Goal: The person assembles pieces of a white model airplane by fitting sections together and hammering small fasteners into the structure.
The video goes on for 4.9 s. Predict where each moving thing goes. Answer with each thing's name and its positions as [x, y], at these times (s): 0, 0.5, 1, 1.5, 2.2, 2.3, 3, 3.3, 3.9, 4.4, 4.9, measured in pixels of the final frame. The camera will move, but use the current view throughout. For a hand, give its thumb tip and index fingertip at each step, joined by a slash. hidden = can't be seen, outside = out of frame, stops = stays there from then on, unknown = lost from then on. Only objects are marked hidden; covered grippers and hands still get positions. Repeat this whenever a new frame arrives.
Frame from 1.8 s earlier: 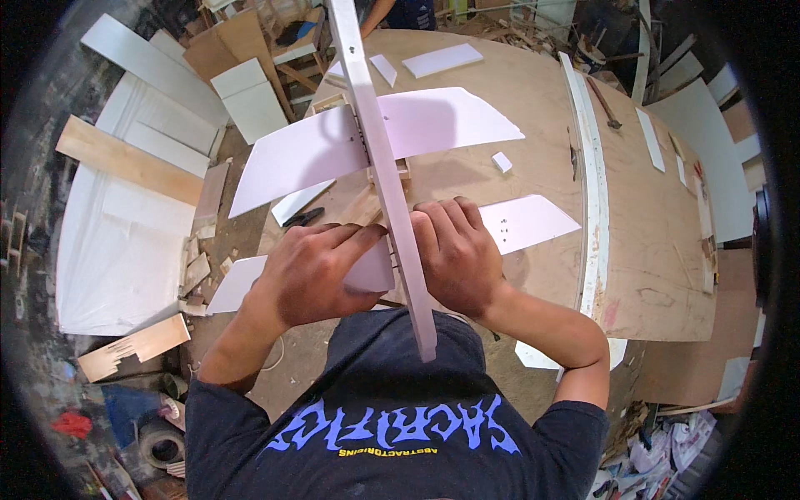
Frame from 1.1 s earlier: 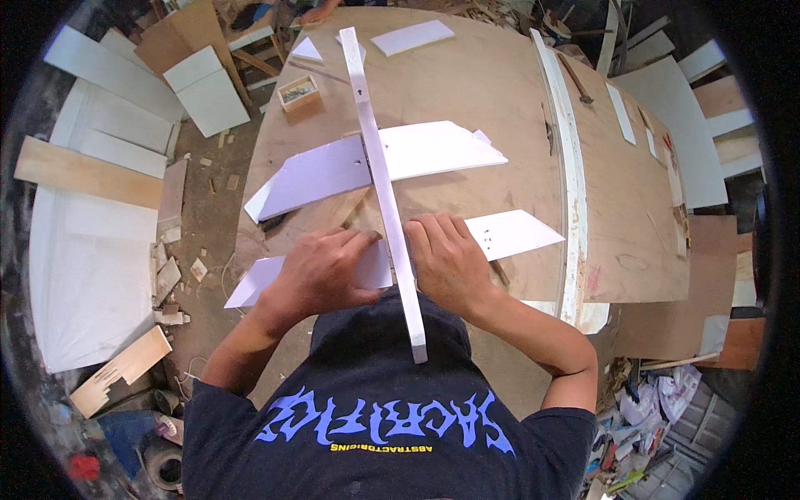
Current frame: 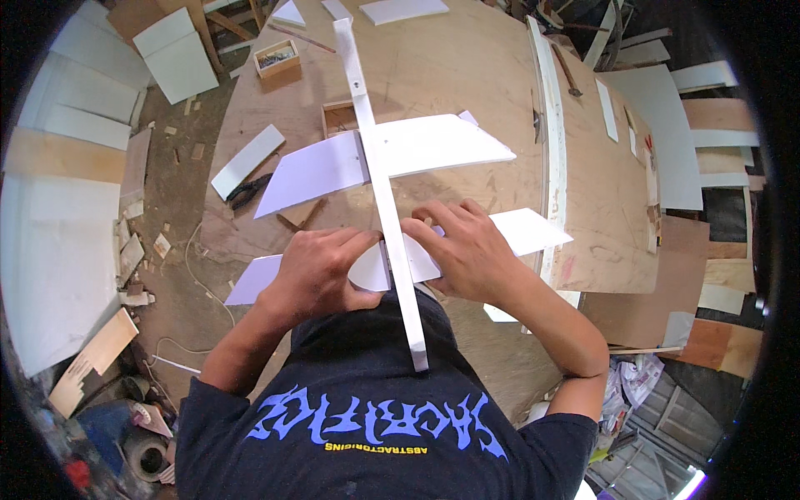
white model airplane: [386, 206] [403, 208] [402, 196] [403, 175] [408, 169] [406, 167] [399, 152] [400, 149] [397, 156] [395, 199] [374, 224]
left hand: [378, 290]/[378, 238] [390, 284]/[375, 245] [400, 274]/[388, 233] [405, 266]/[379, 218] [403, 257]/[385, 207] [402, 262]/[379, 209] [384, 229]/[340, 216] [389, 216]/[351, 201] [389, 243]/[378, 191] [380, 282]/[364, 235] [361, 300]/[351, 256]
right hand: [427, 269]/[412, 224] [438, 260]/[433, 236] [446, 240]/[439, 223] [434, 227]/[431, 205] [428, 233]/[428, 199] [426, 234]/[426, 200] [418, 225]/[420, 187] [423, 209]/[421, 177] [427, 216]/[420, 183] [424, 257]/[415, 224] [405, 280]/[396, 249]

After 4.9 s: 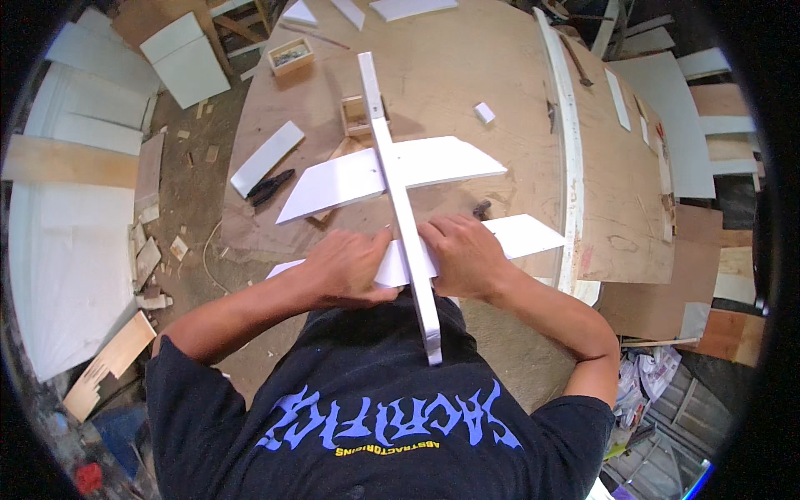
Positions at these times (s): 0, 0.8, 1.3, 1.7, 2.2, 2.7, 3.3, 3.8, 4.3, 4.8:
white model airplane: [402, 212] [427, 161] [443, 157] [451, 151] [461, 151] stops
left hand: [391, 289]/[379, 245] [411, 214]/[411, 182] [433, 200]/[430, 172] [439, 192]/[438, 166] [447, 194]/[448, 168] [439, 199]/[442, 171] [443, 198]/[448, 171] [446, 200]/[448, 172] [439, 199]/[445, 171] [438, 198]/[445, 169]
right hand: [435, 268]/[425, 236] [439, 201]/[437, 182] [454, 189]/[449, 173] [459, 183]/[454, 165] [470, 192]/[468, 164] [474, 197]/[472, 171] [468, 197]/[467, 170] stops

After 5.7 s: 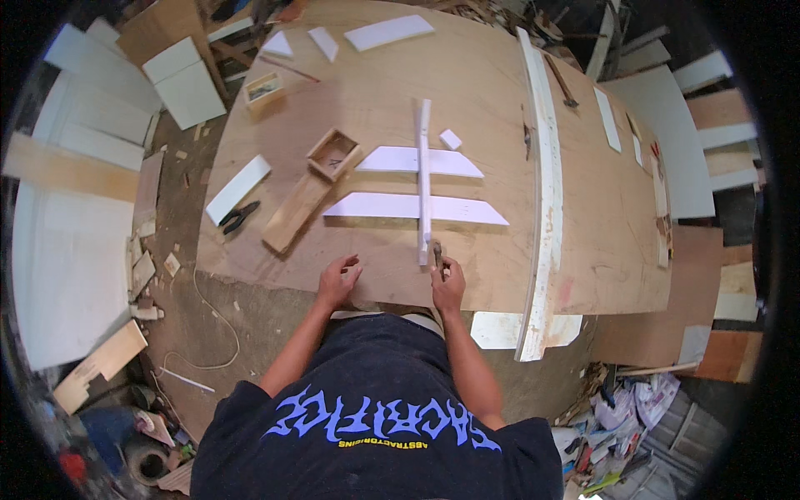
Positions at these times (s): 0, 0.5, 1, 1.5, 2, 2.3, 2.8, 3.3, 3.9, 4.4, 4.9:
small wooden-handled hammer: [439, 260] [348, 254] [344, 247] [344, 247] [344, 247] [344, 247] [344, 247] [419, 260] [462, 252] [457, 255] [453, 263]
small metal nail: hidden hidden hidden hidden hidden [322, 231] hidden hidden hidden [424, 203] [426, 202]
left hand: [360, 269]/[356, 254] [314, 280]/[312, 272] [314, 220]/[314, 210] [323, 185]/[321, 172] [318, 192]/[322, 177] [318, 240]/[319, 233] [320, 245]/[324, 239] [388, 224]/[389, 217] [424, 209]/[430, 205] stops
right hand: [434, 268]/[441, 257] [355, 262]/[352, 247] [344, 196]/[348, 187] [346, 177]/[353, 175] [337, 196]/[343, 198] [324, 235]/[328, 231] [351, 262]/[357, 248] [415, 271]/[418, 268] [456, 262]/[453, 261] [449, 264]/[447, 262] [445, 270]/[444, 268]

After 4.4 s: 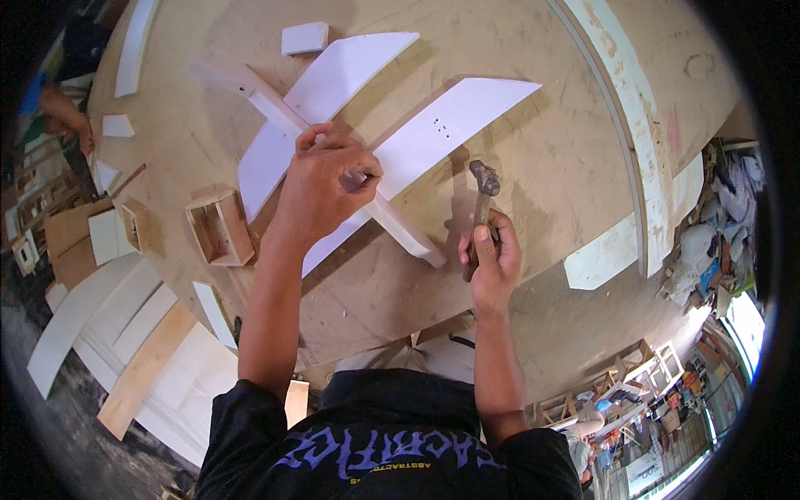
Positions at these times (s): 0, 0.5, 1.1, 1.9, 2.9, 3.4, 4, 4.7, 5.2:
small wooden-handled hammer: [482, 204] [484, 225] [466, 221] [436, 215] [470, 194] [419, 202] [433, 184] [440, 189] [458, 173]
small metal nail: [362, 177] [365, 171] [363, 171] hidden hidden hidden hidden hidden [391, 176]
left hand: [368, 179]/[371, 175] [369, 178]/[371, 176] [372, 178]/[374, 174] [372, 186]/[376, 181] [371, 200]/[369, 186] [380, 195]/[368, 178] [387, 191]/[371, 176] stops
right hand: [479, 227]/[476, 214] [479, 244]/[477, 231] [463, 247]/[466, 231] [444, 240]/[446, 216] [487, 222]/[479, 202] [445, 224]/[436, 194] [458, 206]/[447, 182] [459, 212]/[444, 185] [474, 199]/[462, 176]

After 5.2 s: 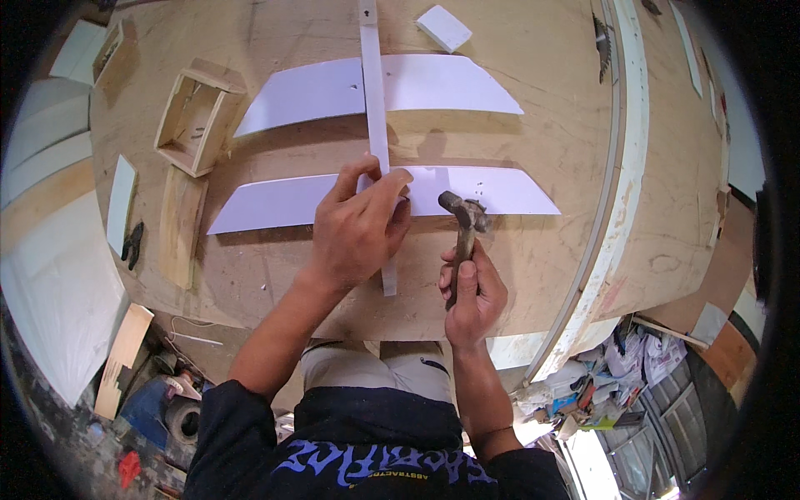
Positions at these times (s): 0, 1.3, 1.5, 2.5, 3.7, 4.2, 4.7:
small wooden-handled hammer: [465, 232] [466, 251] [459, 250] [454, 244] [452, 228] [433, 225] [428, 223]
left hand: [401, 208]/[408, 179] [385, 171]/[369, 143] [386, 171]/[370, 143] [385, 170]/[368, 141] [385, 172]/[372, 130] stops
right hand: [464, 261]/[459, 234] [441, 270]/[449, 249] [434, 266]/[445, 245] [438, 263]/[443, 240] [444, 256]/[462, 224] [434, 260]/[452, 233] [429, 259]/[450, 229]

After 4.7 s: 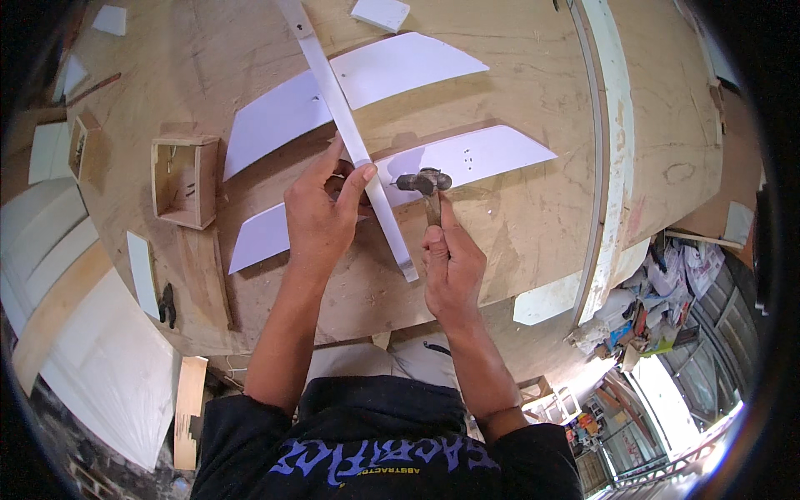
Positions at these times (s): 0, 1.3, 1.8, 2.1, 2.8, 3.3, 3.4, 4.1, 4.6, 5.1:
small wooden-handled hammer: [431, 201] [438, 221] [463, 216] [440, 212] [447, 208] [419, 206] [447, 208] [425, 162] [429, 170] [429, 159]
left hand: [370, 168]/[348, 132] [372, 167]/[349, 133] [375, 167]/[351, 132] [372, 167]/[349, 133] [372, 167]/[350, 132] [371, 167]/[349, 133] [371, 167]/[349, 132] [395, 243]/[360, 195] [399, 242]/[368, 198] [394, 242]/[354, 189]
right hand: [442, 235]/[454, 200] [425, 239]/[439, 204] [446, 241]/[461, 207] [434, 244]/[445, 217] [443, 238]/[452, 209] [434, 240]/[449, 205] [441, 238]/[456, 203] [416, 196]/[434, 150] [440, 200]/[427, 144] [431, 204]/[428, 145]

